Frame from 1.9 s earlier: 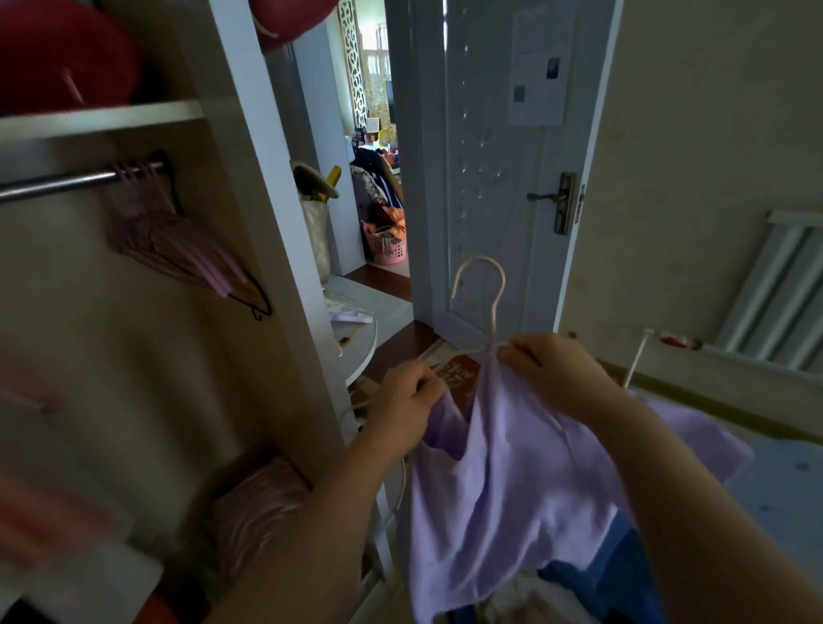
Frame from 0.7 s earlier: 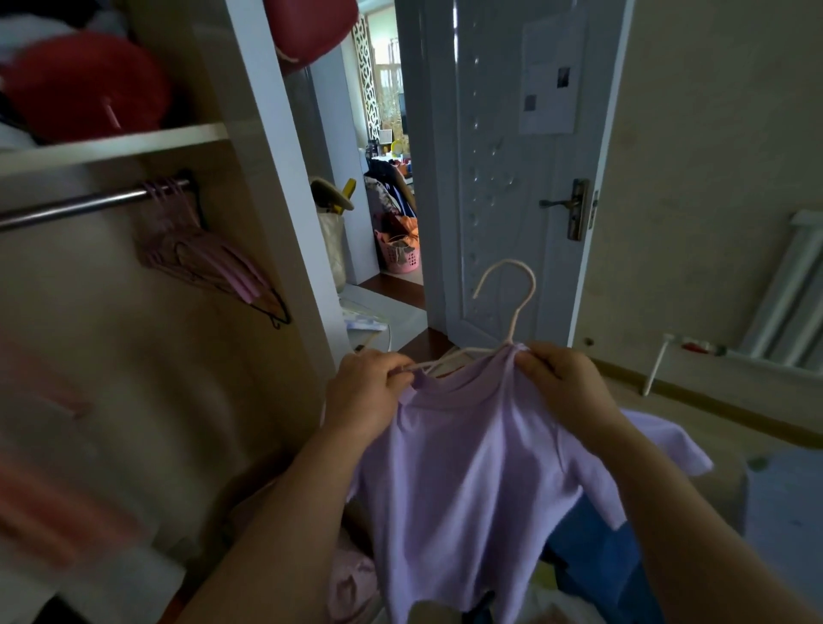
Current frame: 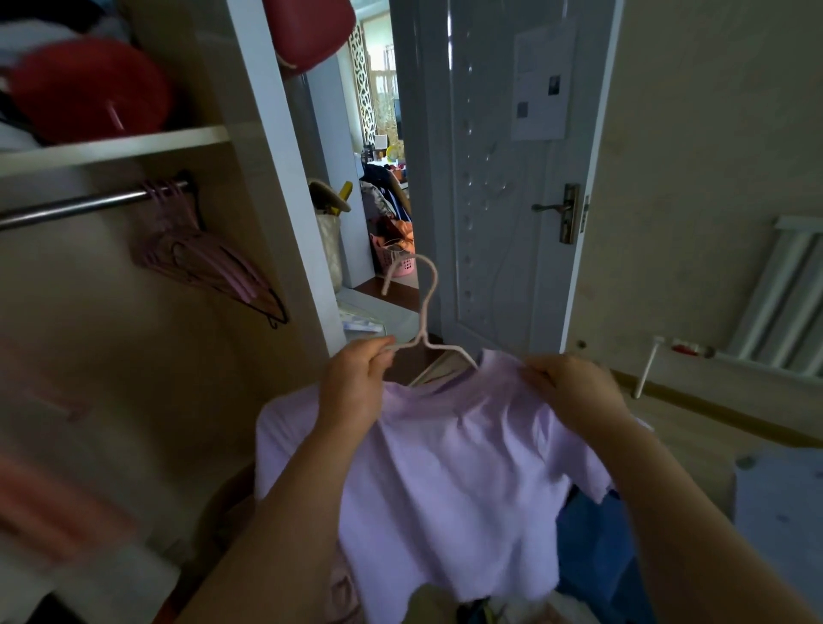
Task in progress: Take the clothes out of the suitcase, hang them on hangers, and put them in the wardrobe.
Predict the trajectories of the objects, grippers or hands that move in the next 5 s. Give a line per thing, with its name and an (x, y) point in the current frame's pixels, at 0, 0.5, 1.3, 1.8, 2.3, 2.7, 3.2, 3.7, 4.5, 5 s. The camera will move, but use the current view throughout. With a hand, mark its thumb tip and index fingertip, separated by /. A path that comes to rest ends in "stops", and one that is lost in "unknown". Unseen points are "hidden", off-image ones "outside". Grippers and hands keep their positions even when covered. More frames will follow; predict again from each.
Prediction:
lilac T-shirt: (444, 482) (419, 469) (375, 494) (207, 465) (135, 427) (152, 463) (79, 443) (79, 443) hidden hidden
thin pale pink hanger: (424, 338) (422, 344) (233, 365) outside outside outside outside hidden hidden hidden
left hand: (384, 352)/(392, 335) (382, 356)/(391, 340) (192, 390)/(205, 381) outside outside outside (230, 386)/(233, 392) (433, 416)/(433, 423) (520, 473)/(521, 483) (524, 566)/(527, 573)
right hand: (523, 366)/(519, 372) (467, 382)/(468, 361) (291, 390)/(287, 400) (97, 362)/(73, 356) outside (0, 336)/(2, 334) (261, 384)/(252, 379) (478, 413)/(472, 411) (602, 516)/(592, 511) (612, 621)/(606, 612)

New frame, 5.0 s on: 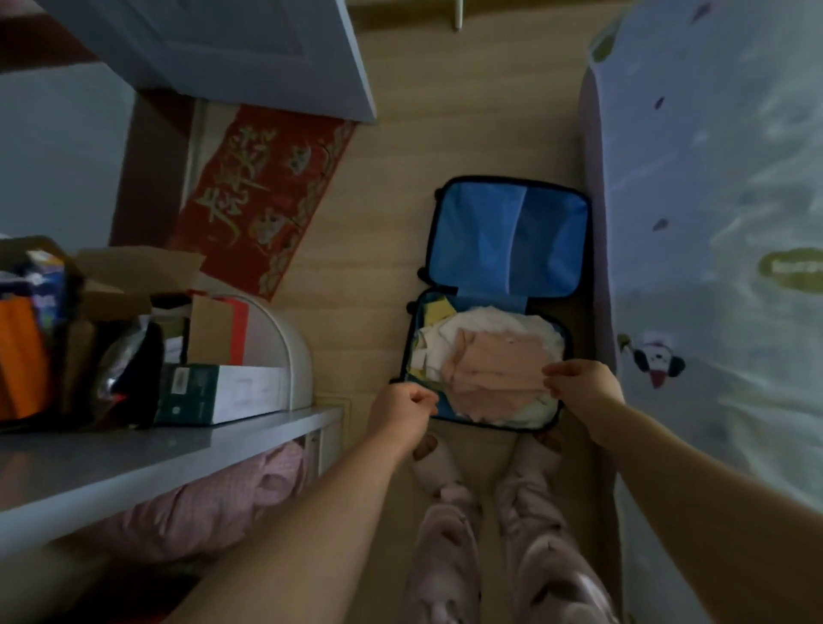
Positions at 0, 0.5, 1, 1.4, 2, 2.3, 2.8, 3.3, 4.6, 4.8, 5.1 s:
peach T-shirt: (495, 373) (495, 373) (500, 367) (490, 364) (455, 298) (390, 268) outside hidden outside hidden hidden
left hand: (434, 395)/(442, 400) (468, 368)/(475, 372) (466, 388)/(471, 393) (461, 383)/(463, 379) (463, 335)/(433, 305) (405, 238)/(357, 230) unknown
right hand: (547, 378)/(539, 374) (545, 374)/(541, 371) (525, 375)/(540, 375) (508, 369)/(514, 367) (443, 268)/(453, 279) (347, 159)/(372, 183) outside unknown

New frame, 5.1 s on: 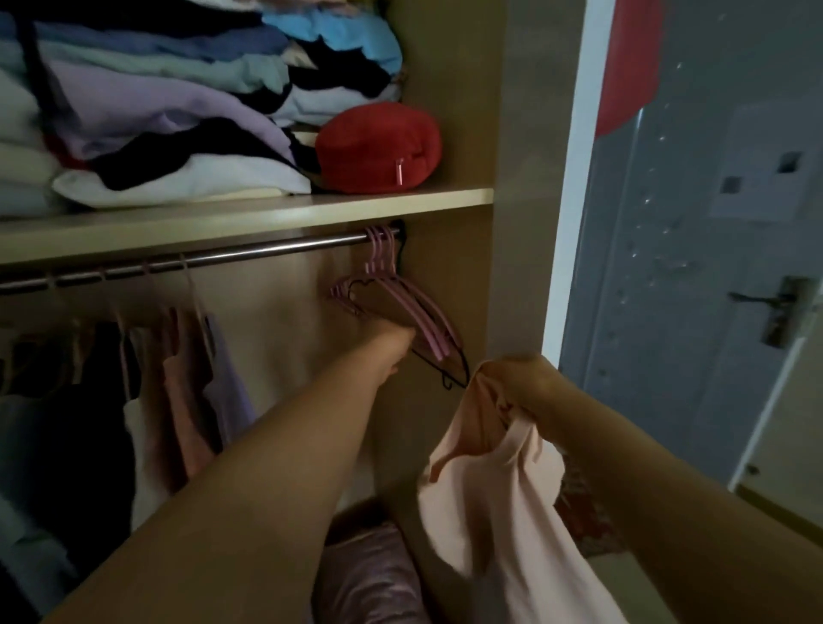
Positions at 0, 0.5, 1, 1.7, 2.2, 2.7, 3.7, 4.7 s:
peach T-shirt: (502, 495) (456, 471) (470, 485) outside outside outside outside outside
pink plastic hanger: (377, 274) (370, 273) (361, 262) (461, 395) (558, 480) (774, 546) outside outside
left hand: (411, 327)/(412, 331) (420, 312)/(414, 317) (425, 308)/(418, 304) (494, 397)/(501, 424) (547, 457)/(558, 484) (767, 546)/(761, 547) (755, 604)/(719, 616) (599, 590)/(618, 588)
right hand: (483, 374)/(482, 371) (482, 362)/(477, 371) (479, 376)/(478, 376) (571, 469)/(570, 477) (717, 534)/(720, 543) outside/(819, 520) outside outside

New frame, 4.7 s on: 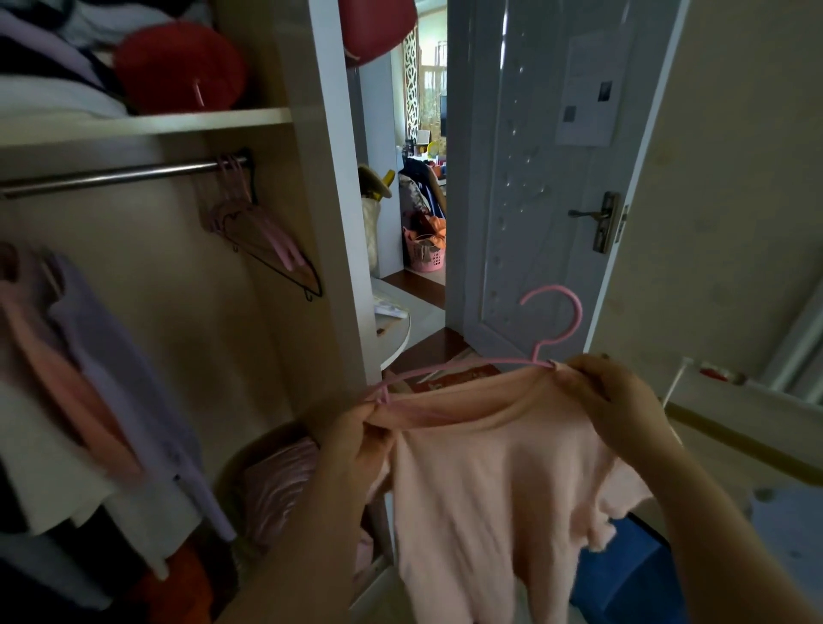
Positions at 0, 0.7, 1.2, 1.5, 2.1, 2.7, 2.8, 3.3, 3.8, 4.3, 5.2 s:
peach T-shirt: (495, 476) (479, 463) (468, 491) (473, 483) (458, 467) (309, 432) (271, 419) (153, 360) (128, 336) (127, 338) (158, 356)
pink plastic hanger: (536, 359) (551, 362) (516, 368) (499, 365) (435, 336) (209, 289) (171, 268) (9, 212) outside outside (61, 223)
left hand: (382, 406)/(387, 399) (355, 388)/(356, 380) (424, 376)/(423, 360) (437, 368)/(444, 360) (378, 345)/(389, 341) (193, 339)/(207, 324) (154, 317)/(170, 309) (36, 255)/(56, 254) (33, 242)/(50, 245) (49, 240)/(60, 247) (334, 354)/(341, 361)
right hand: (556, 372)/(554, 382) (569, 382)/(570, 392) (538, 382)/(538, 392) (520, 376)/(520, 391) (490, 358)/(486, 367) (286, 329)/(269, 331) (255, 313)/(237, 309) (113, 271)/(104, 265) (79, 259)/(80, 257) (65, 251)/(70, 252) (362, 381)/(352, 379)

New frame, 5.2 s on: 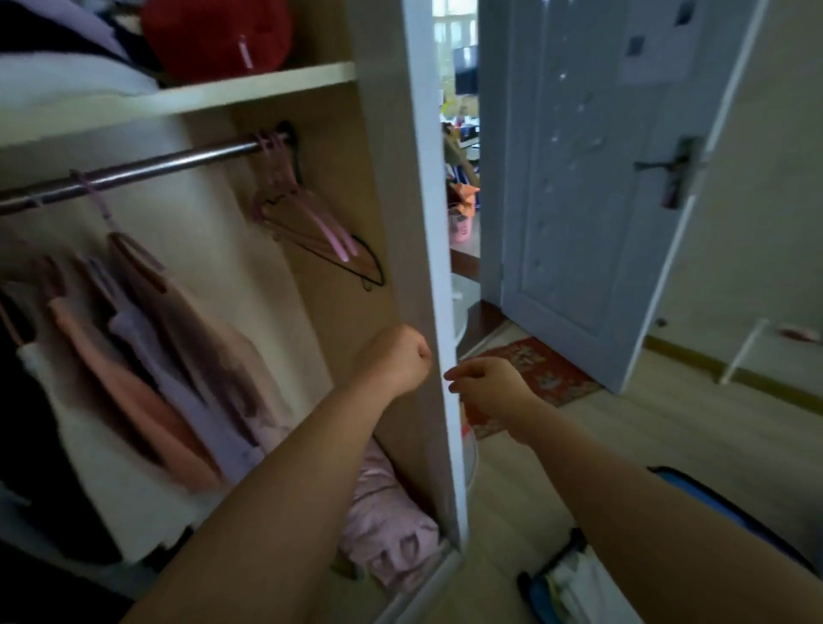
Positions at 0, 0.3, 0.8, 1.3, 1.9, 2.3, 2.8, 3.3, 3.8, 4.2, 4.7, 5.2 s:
white T-shirt: (592, 592) (592, 592) (592, 592) (592, 592) (592, 592) (653, 608) (653, 588) (680, 540) (677, 435) (656, 355) (660, 293) (717, 302)
left hand: (423, 357)/(431, 363) (542, 400)/(545, 423) (613, 479)/(617, 487) (625, 522)/(629, 530) (633, 601)/(639, 606) (613, 607)/(616, 613) (602, 598)/(608, 603) (618, 536)/(619, 536) (624, 465)/(605, 440) (597, 344)/(590, 336) (588, 212)/(588, 218) (670, 315)/(632, 304)
right hand: (456, 385)/(444, 382) (608, 413)/(594, 412) (751, 531)/(739, 538) (724, 595)/(718, 586) outside outside outside (677, 569)/(680, 575) (704, 429)/(700, 432) (722, 280)/(713, 278) (738, 272)/(734, 254) (772, 168)/(754, 148)

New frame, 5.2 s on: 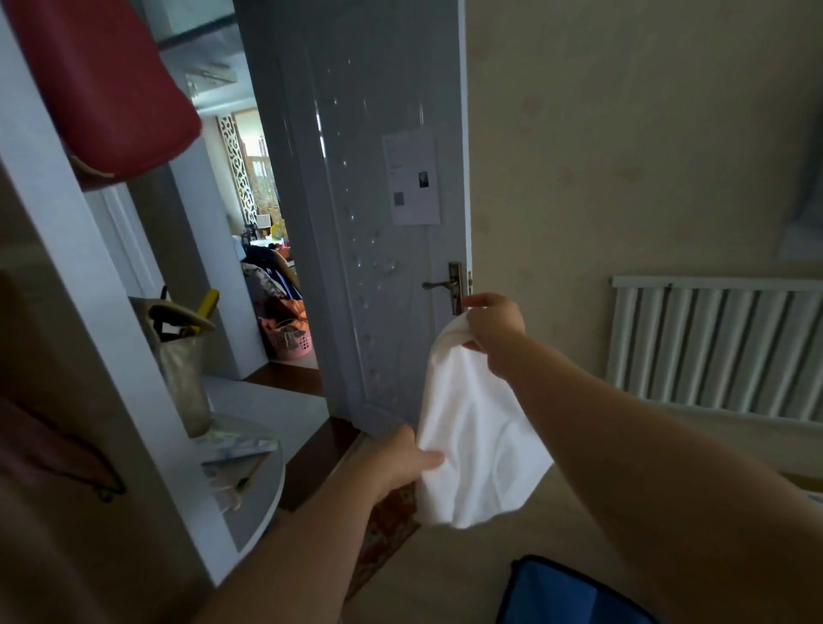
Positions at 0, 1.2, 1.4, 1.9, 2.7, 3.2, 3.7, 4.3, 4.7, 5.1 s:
white T-shirt: (476, 437) (443, 551) (409, 551) outside outside outside outside outside outside outside
pink plastic hanger: hidden hidden hidden hidden outside outside outside outside (72, 584) outside
left hand: (447, 455)/(420, 443) (387, 443)/(353, 465) (339, 520)/(317, 496) (178, 509)/(158, 532) outside (18, 439)/(6, 449) (20, 417)/(6, 421) (189, 518)/(187, 532) outside outside
right hand: (478, 315)/(463, 299) (386, 446)/(382, 463) (359, 439)/(370, 444) (317, 471)/(315, 466) (11, 480)/(55, 495) (51, 477)/(70, 503) (85, 481)/(101, 502) (147, 584)/(203, 584) (290, 577)/(290, 603) outside

